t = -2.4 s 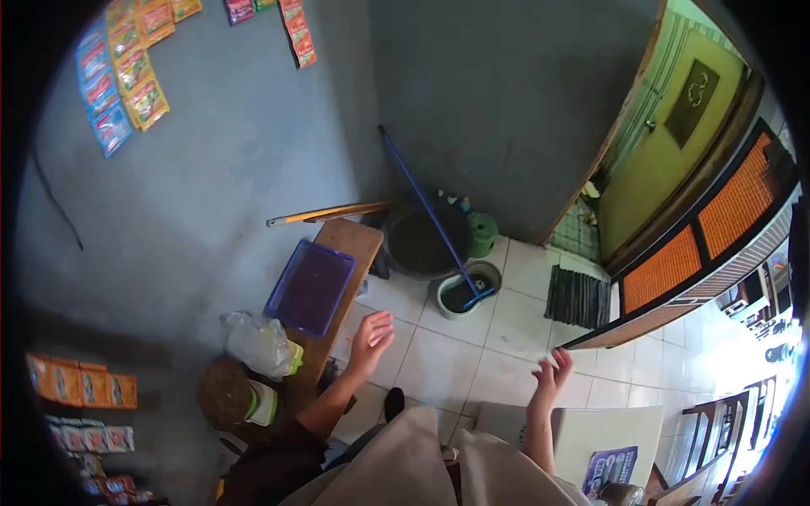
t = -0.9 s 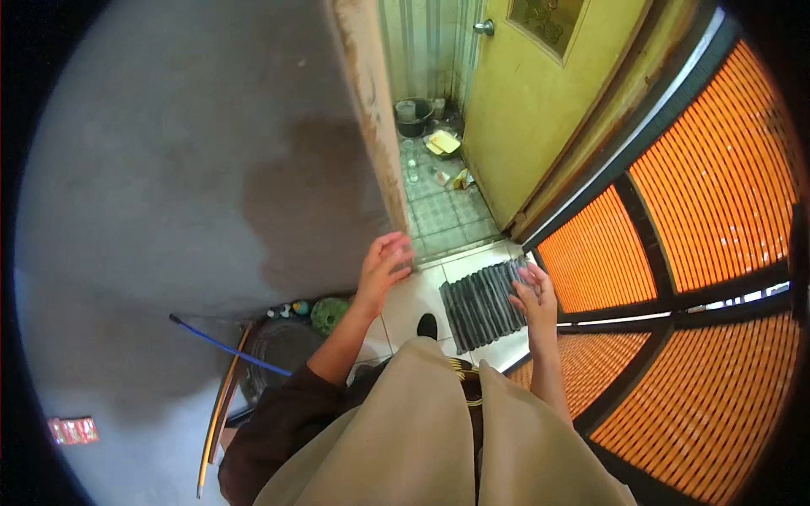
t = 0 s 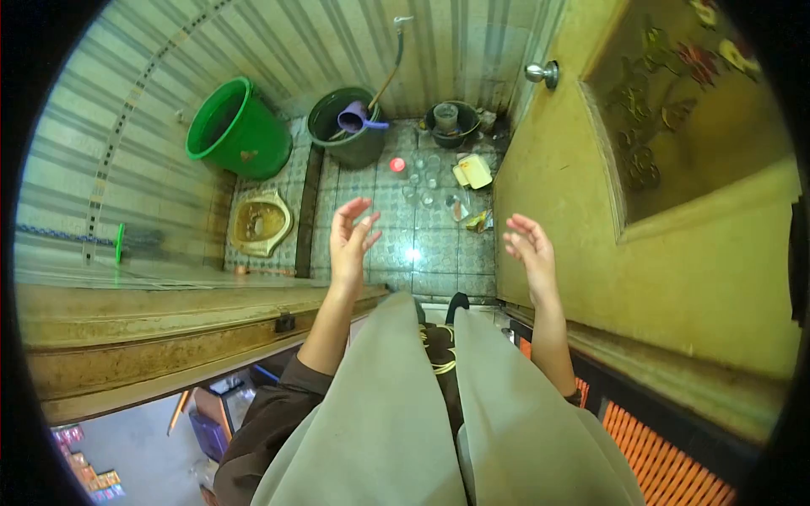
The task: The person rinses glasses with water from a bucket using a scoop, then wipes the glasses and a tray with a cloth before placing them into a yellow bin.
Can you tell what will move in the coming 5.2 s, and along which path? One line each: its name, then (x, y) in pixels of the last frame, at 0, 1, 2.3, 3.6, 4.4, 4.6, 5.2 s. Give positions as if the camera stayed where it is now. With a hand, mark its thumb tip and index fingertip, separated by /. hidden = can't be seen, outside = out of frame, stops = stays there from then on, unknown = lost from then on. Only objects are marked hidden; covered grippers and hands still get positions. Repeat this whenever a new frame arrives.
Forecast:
purple plastic water scoop: (354, 118) (354, 118) (350, 113) (449, 122) (455, 126) (457, 125) (449, 125)
clear glass mug: (409, 194) (409, 194) (407, 193) (439, 141) (444, 145) (447, 136) (441, 143)
left hand: (368, 218)/(362, 200) (341, 113)/(338, 114) (412, 205)/(406, 188) (446, 137)/(439, 129) (448, 139)/(448, 138) (453, 146)/(449, 131) (435, 133)/(450, 137)
right hand: (512, 237)/(514, 218) (412, 118)/(412, 113) (359, 120)/(364, 120) (455, 138)/(462, 137) (459, 143)/(464, 143) (459, 143)/(465, 142) (454, 144)/(458, 144)

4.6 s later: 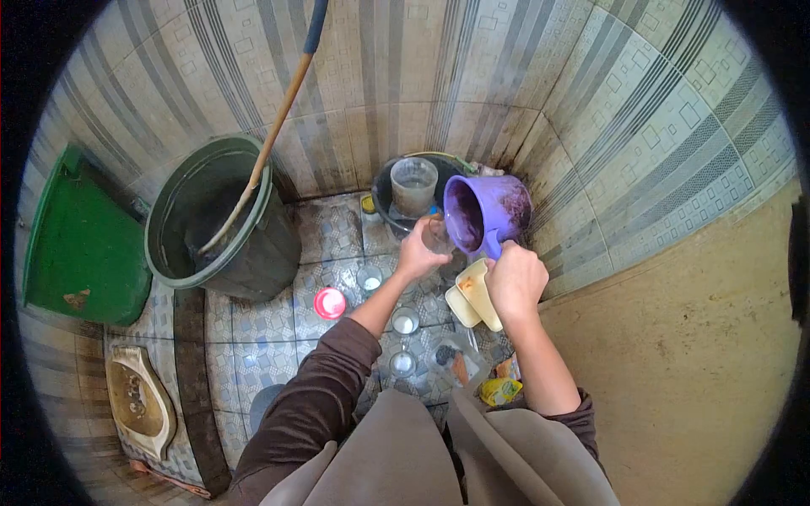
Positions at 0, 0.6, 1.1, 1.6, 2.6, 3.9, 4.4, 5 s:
purple plastic water scoop: (486, 213) (473, 214) (463, 184) (228, 140) (272, 193) (475, 215) (486, 210) (221, 215)
clear glass mug: (438, 237) (419, 250) (425, 241) (370, 266) (372, 245) (418, 253) (419, 275) (225, 331)
left hand: (449, 256)/(435, 220) (400, 226)/(434, 230) (437, 257)/(425, 228) (362, 233)/(381, 249) (378, 264)/(361, 233) (432, 265)/(413, 234) (423, 248)/(423, 257) (238, 331)/(216, 319)
right hand: (491, 263)/(505, 260) (482, 271)/(494, 271) (486, 257)/(489, 255) (288, 185)/(293, 169) (348, 229)/(360, 215) (478, 277)/(489, 273) (488, 265)/(499, 259) (306, 241)/(313, 239)

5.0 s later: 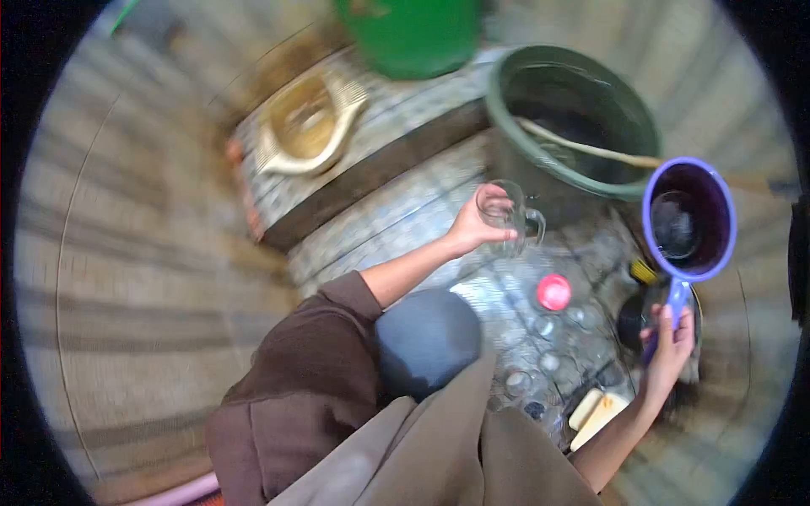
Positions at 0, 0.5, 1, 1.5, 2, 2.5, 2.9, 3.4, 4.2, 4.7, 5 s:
purple plastic water scoop: (688, 220) (559, 98) (553, 106) (667, 199) (656, 381) (625, 410) (644, 411) (659, 416) (666, 400) (711, 360) (640, 138)
clear glass mug: (502, 218) (353, 220) (353, 221) (361, 226) stops
clear glass mug: (549, 363) (549, 363) (549, 363) (549, 363) (560, 367) (573, 361) (585, 354) (599, 360) (602, 360) (620, 353) (622, 336)
left hand: (516, 236)/(504, 195) (374, 221)/(347, 219) (370, 224)/(344, 221) (513, 211)/(504, 186) (548, 385)/(573, 357) (566, 381)/(584, 353) (609, 343)/(606, 336) (620, 343)/(612, 360) (626, 341)/(620, 349) (610, 368)/(636, 336) (623, 298)/(617, 305)
right hand: (667, 305)/(665, 305) (571, 151)/(584, 144) (576, 152)/(587, 145) (700, 223)/(691, 222) (630, 438)/(632, 440) (604, 444)/(612, 446) (610, 455)/(620, 455) (619, 457)/(628, 457) (621, 448)/(631, 449) (660, 419)/(671, 416) (638, 199)/(640, 199)

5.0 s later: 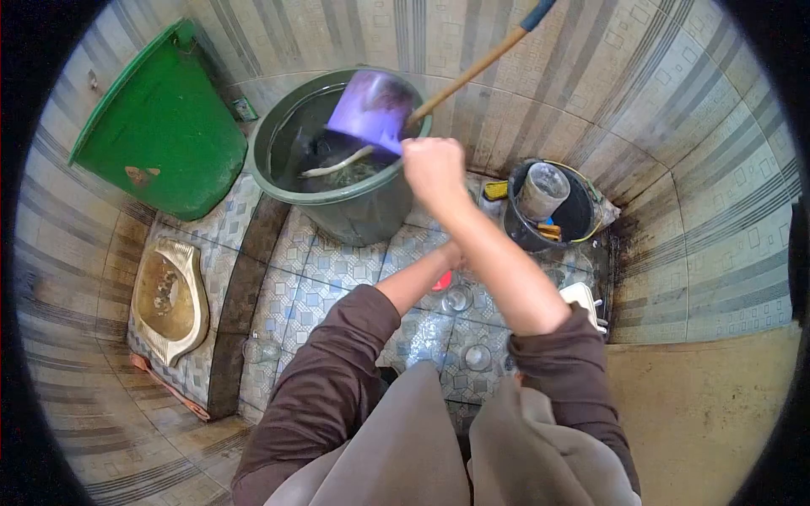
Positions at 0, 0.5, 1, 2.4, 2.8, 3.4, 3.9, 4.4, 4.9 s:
purple plastic water scoop: (375, 111) (440, 99) (561, 194) (409, 99) (545, 183) (615, 212) (589, 204) (464, 179) (370, 177)
clear glass mug: (521, 255) (488, 232) (523, 237) (453, 223) (512, 225) (535, 253) (480, 263) (349, 300) (280, 323)
left hand: (486, 227)/(487, 236) (503, 248)/(482, 211) (524, 259)/(508, 217) (472, 230)/(448, 199) (508, 240)/(490, 200) (507, 264)/(505, 225) (489, 265)/(473, 251) (369, 286)/(352, 252) (311, 321)/(262, 299)
right hand: (411, 156)/(414, 154) (499, 163)/(506, 157) (578, 279)/(588, 270) (466, 136)/(480, 130) (575, 248)/(586, 234) (631, 265)/(638, 259) (619, 263)/(623, 257) (536, 235)/(534, 232) (454, 227)/(452, 222)

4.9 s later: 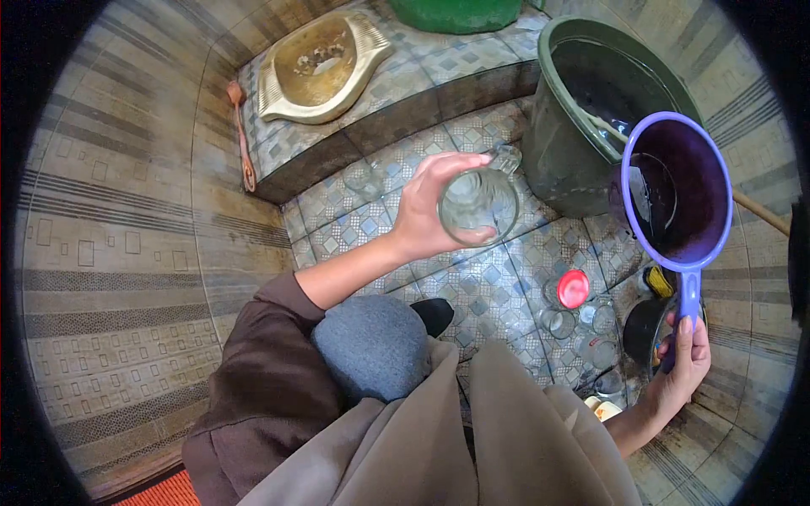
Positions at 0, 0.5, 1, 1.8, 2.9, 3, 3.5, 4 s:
purple plastic water scoop: (675, 192) (628, 93) (624, 98) (746, 310) (658, 419) (659, 421) (655, 429) (669, 428)
clear glass mug: (478, 206) (355, 231) (335, 215) hidden (338, 207) stops
clear drinking glass: (601, 353) (601, 353) (601, 353) (601, 353) (593, 377) (592, 379) (602, 364) (616, 379)
left hand: (490, 230)/(476, 157) (377, 241)/(342, 215) (355, 216)/(323, 210) (594, 302)/(616, 285) (603, 383)/(618, 351) (612, 377)/(617, 350) (626, 340)/(616, 365) (607, 397)/(629, 370)
right hand: (686, 318)/(681, 307) (659, 167)/(669, 173) (635, 153)/(648, 143) (728, 392)/(722, 384) (631, 466)/(628, 469) (631, 468)/(630, 470) (623, 471)/(628, 473) (624, 470)/(634, 471)

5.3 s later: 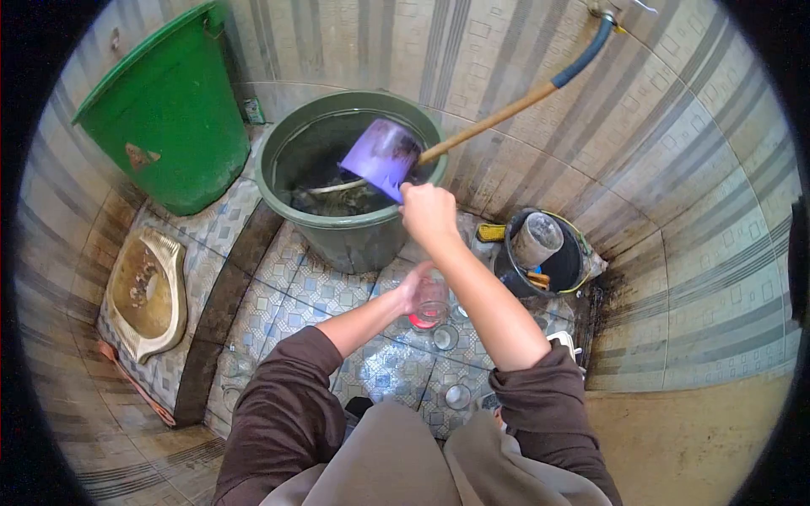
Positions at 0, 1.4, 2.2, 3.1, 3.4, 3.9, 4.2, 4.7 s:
purple plastic water scoop: (382, 157) (597, 310) (606, 305) (494, 280) (372, 307) (326, 307) (343, 265) (338, 143)
clear drinking glass: (432, 297) (529, 320) (544, 318) (424, 309) (289, 364) (252, 381) stops
left hand: (433, 257)/(447, 279) (523, 289)/(524, 295) (531, 329)/(530, 292) (436, 315)/(415, 279) (318, 364)/(284, 344) (272, 379)/(246, 381) (272, 373)/(246, 378) (349, 332)/(345, 322)
right hand: (403, 207)/(412, 199) (595, 359)/(603, 356) (596, 360)/(605, 357) (537, 347)/(538, 343) (441, 346)/(445, 344) (387, 344)/(390, 341) (422, 302)/(428, 289) (397, 174)/(407, 174)

